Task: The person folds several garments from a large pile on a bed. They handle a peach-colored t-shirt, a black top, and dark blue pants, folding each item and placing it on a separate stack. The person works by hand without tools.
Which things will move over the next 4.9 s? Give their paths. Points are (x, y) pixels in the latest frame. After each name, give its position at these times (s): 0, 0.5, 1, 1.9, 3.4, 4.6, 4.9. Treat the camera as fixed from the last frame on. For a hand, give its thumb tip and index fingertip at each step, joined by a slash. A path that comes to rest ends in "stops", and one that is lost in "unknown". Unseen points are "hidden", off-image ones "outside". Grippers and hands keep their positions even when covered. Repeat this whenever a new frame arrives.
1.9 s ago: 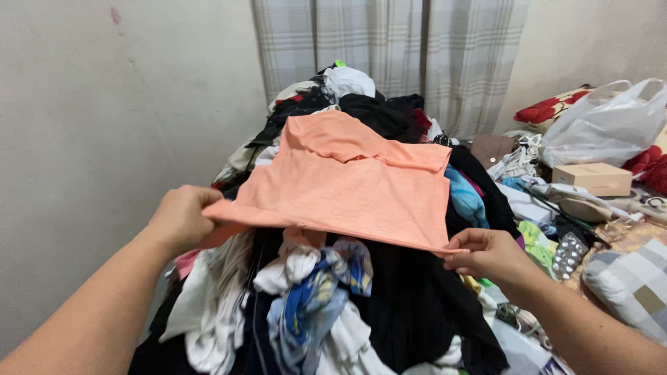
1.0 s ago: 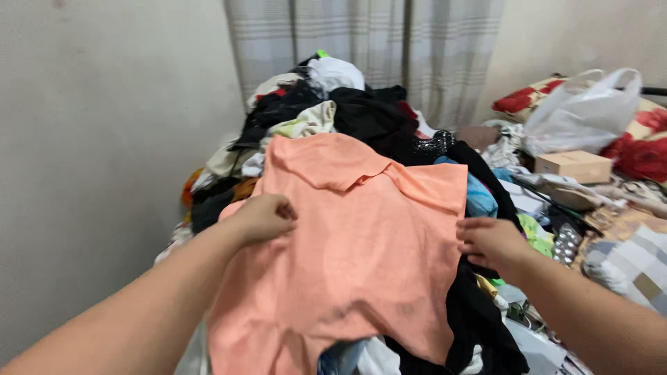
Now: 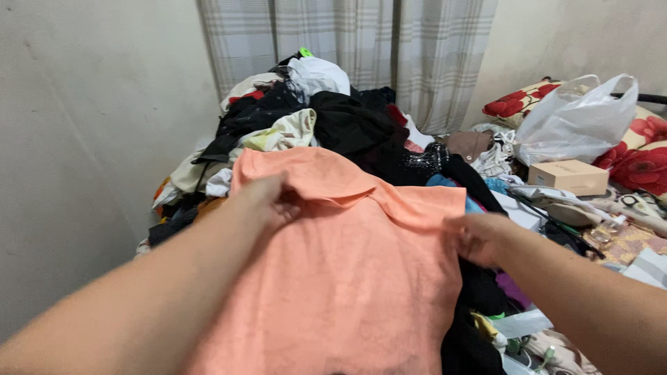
peach t-shirt: (344, 266) (335, 252) (350, 236) (341, 260) (342, 263) (349, 208) (352, 221)
left hand: (291, 176)/(299, 182) (253, 100)/(264, 106) (283, 88)/(289, 85) (261, 271)/(271, 253) outside (248, 127)/(257, 114) (261, 160)/(248, 135)
right hand: (449, 221)/(449, 225) (483, 173)/(479, 175) (466, 159)/(455, 161) (404, 282)/(431, 255) outside (511, 229)/(498, 223) (483, 246)/(481, 244)

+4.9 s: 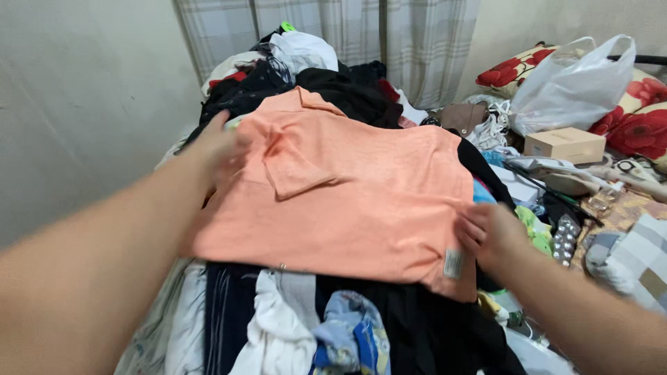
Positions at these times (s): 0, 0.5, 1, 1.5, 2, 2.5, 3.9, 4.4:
peach t-shirt: (344, 198) (358, 193) (343, 198) (369, 189) (350, 185) (341, 195) (333, 216) (341, 224)
left hand: (245, 140)/(230, 114) (226, 211)/(208, 219) (221, 174)/(209, 172) (275, 142)/(264, 145) (230, 203)/(226, 197) (276, 164)/(274, 155) (204, 178)/(203, 166) (215, 201)/(202, 189)
right hand: (475, 215)/(473, 213) (486, 277)/(485, 290) (436, 208)/(469, 192) (301, 172)/(299, 162) (332, 228)/(326, 217) (367, 189)/(367, 176) (497, 223)/(490, 222) (481, 235)/(475, 254)

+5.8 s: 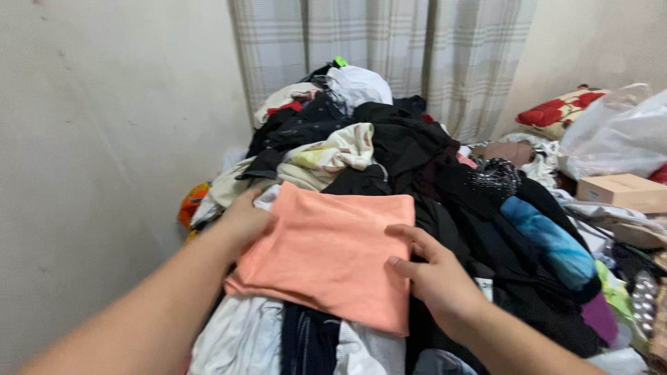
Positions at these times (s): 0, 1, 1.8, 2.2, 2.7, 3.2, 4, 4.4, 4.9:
peach t-shirt: (328, 252) (395, 295) outside outside outside outside outside stops
left hand: (268, 210)/(255, 198) (407, 194)/(453, 223) outside outside outside/(659, 275) (601, 322)/(557, 295) (576, 371)/(506, 337) outside/(365, 336) (340, 338)/(324, 309)
right hand: (392, 264)/(391, 234) (486, 237)/(451, 236) outside outside outside outside outside/(647, 284) (548, 328)/(499, 285) (411, 257)/(396, 230)

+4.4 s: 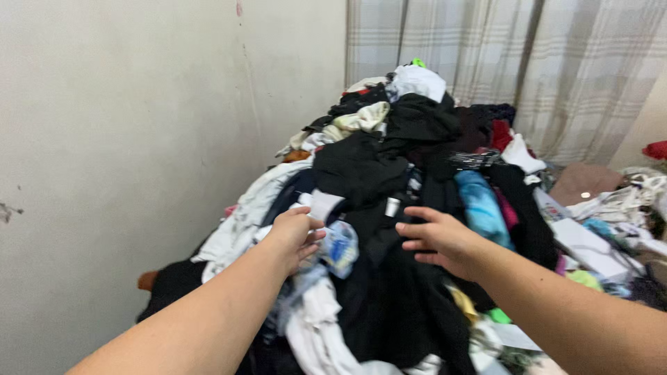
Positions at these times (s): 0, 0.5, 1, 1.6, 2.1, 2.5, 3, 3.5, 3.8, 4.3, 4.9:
black top: (360, 175) (360, 175) (358, 161) (362, 97) (383, 190) (365, 188) (365, 197) (374, 189) (390, 175) (370, 198) (375, 188)
left hand: (317, 226)/(310, 209) (296, 202)/(299, 192) (315, 182)/(319, 175) (360, 144)/(341, 134) (339, 141)/(334, 134) (318, 180)/(317, 172) (336, 182)/(345, 183) (363, 148)/(365, 142) (318, 128)/(321, 127) (356, 145)/(372, 153) (330, 146)/(332, 140)
right hand: (401, 229)/(405, 214) (356, 181)/(363, 170) (344, 186)/(365, 178) (382, 24)/(368, 24) (414, 168)/(434, 184) (342, 223)/(343, 181) (383, 177)/(381, 187) (373, 159)/(377, 163) (468, 157)/(490, 151) (369, 161)/(376, 163) (416, 150)/(402, 151)

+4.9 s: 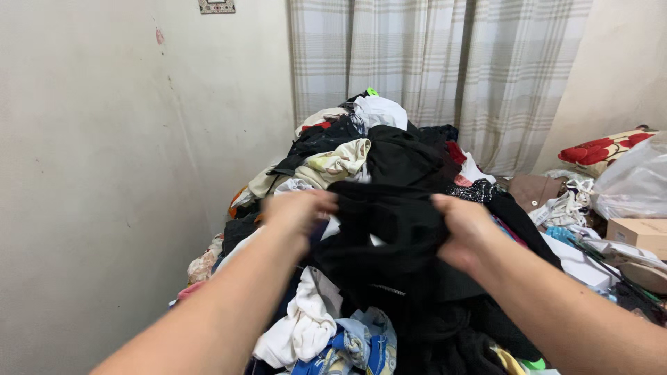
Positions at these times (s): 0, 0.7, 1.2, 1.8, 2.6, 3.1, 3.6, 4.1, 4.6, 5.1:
black top: (386, 245) (425, 235) (382, 237) (378, 235) (351, 286) (404, 263) (385, 298) (437, 233) (430, 239) (433, 226)
left hand: (329, 204)/(329, 196) (406, 215)/(411, 202) (368, 175)/(388, 176) (346, 165)/(368, 169) (305, 305)/(321, 323) (331, 179)/(366, 189) (428, 133)/(441, 145) (404, 166)/(383, 169) (442, 16)/(471, 45) (382, 99)/(398, 94)
right hand: (433, 198)/(414, 199) (434, 161)/(415, 171) (388, 206)/(376, 191) (410, 184)/(415, 172) (358, 242)/(341, 237) (537, 155)/(521, 161) (377, 236)/(366, 225) (531, 65)/(516, 75) (426, 152)/(410, 159) (461, 166)/(425, 178)

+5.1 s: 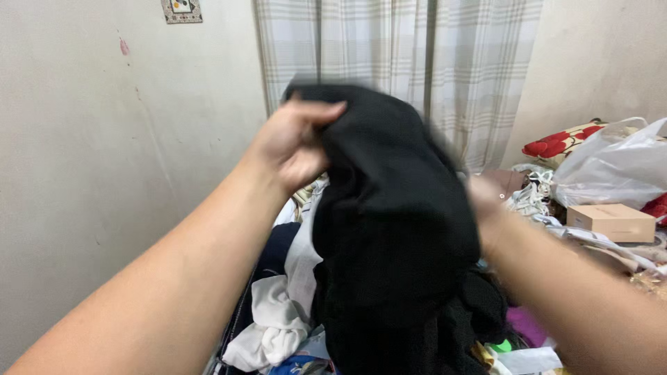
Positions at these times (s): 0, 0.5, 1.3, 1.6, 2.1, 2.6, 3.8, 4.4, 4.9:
black top: (396, 224) (372, 263) (389, 262) (406, 222) (399, 256) (403, 220) (456, 255) (524, 290) outside
left hand: (338, 103)/(354, 98) (360, 147)/(373, 146) (352, 91)/(384, 112) (312, 71)/(359, 94) (326, 133)/(357, 151) (380, 93)/(400, 100) (418, 149)/(440, 147) (633, 161)/(657, 161) (587, 117)/(557, 104)
right hand: (420, 165)/(389, 178) (418, 187)/(409, 184) (367, 199)/(409, 154) (459, 141)/(454, 144) (449, 128)/(455, 116) (363, 227)/(355, 239) (601, 141)/(552, 145) (653, 213)/(625, 207) outside

